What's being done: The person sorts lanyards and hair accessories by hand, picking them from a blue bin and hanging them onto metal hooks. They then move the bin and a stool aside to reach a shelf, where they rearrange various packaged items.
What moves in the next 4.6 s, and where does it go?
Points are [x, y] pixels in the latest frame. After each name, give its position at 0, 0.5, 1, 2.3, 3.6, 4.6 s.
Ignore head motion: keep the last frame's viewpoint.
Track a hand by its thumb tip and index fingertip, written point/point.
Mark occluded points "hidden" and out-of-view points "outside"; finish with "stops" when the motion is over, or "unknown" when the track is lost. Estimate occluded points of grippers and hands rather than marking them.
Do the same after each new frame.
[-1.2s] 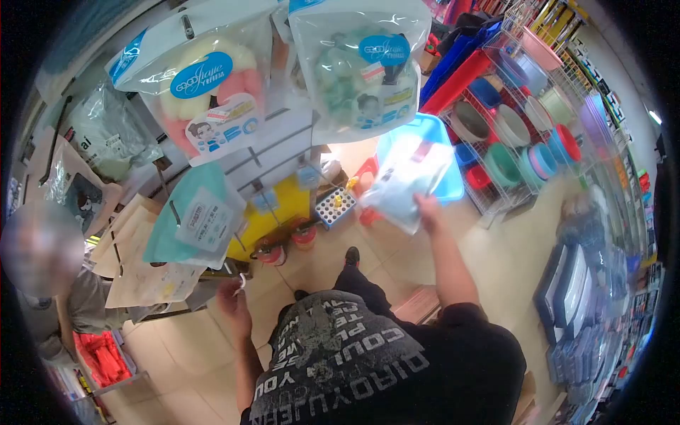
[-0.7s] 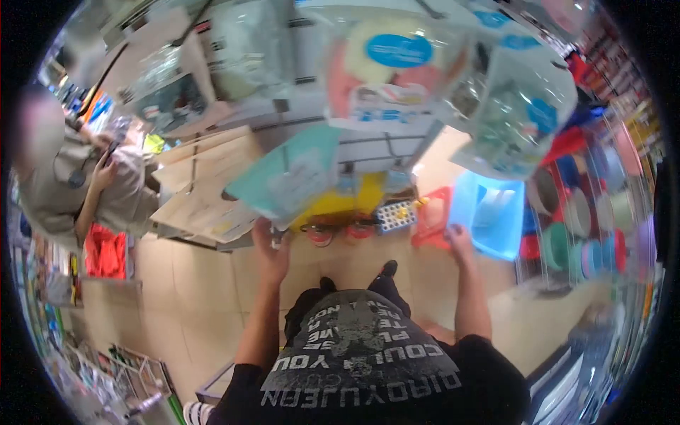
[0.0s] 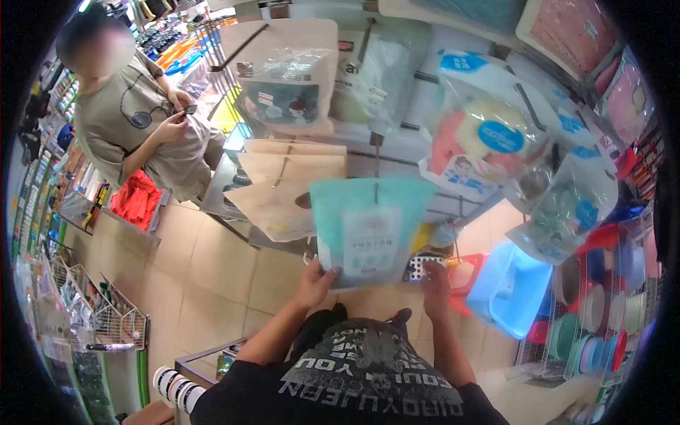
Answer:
teal pouch with white label: [368, 231] [386, 263] [424, 294] hidden hidden hidden
beige pouch with brown round logo: [283, 207] [283, 207] [283, 207] [303, 232] [469, 289] [513, 287]
beige pouch with brown round logo: hidden hidden hidden hidden [298, 187] [299, 243]
left hand: [334, 268]/[334, 255] [336, 294]/[342, 281] [282, 257]/[276, 249] [280, 259]/[284, 252] [286, 215]/[257, 193] [278, 271]/[279, 248]
right hand: [419, 280]/[426, 265] [399, 301]/[404, 273] [431, 322]/[435, 310] [391, 316]/[392, 311] [453, 324]/[458, 315] [495, 306]/[499, 305]

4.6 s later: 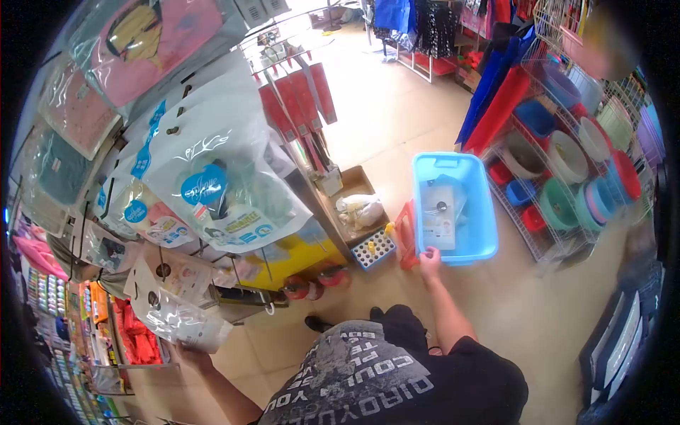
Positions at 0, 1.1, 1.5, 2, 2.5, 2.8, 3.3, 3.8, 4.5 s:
beige pouch with brown round logo: [183, 318] [306, 268] [428, 204] [440, 219] stops
beige pouch with brown round logo: [170, 276] [170, 276] [170, 276] [170, 276] [170, 276] [169, 275] [178, 271] [181, 317] [282, 295]
left hand: [176, 342]/[174, 327] [283, 311]/[279, 302] [284, 321]/[279, 311] [254, 327]/[249, 320] [172, 316]/[164, 317] [175, 303]/[163, 303] [177, 300]/[176, 296] [164, 340]/[165, 336] [245, 327]/[244, 318]
right hand: [421, 254]/[427, 248] [349, 302]/[343, 290] [437, 249]/[443, 238] [434, 245]/[439, 234] [358, 308]/[358, 302] [355, 312]/[356, 305] [345, 326]/[347, 319] [337, 331]/[340, 324] [305, 335]/[307, 322]

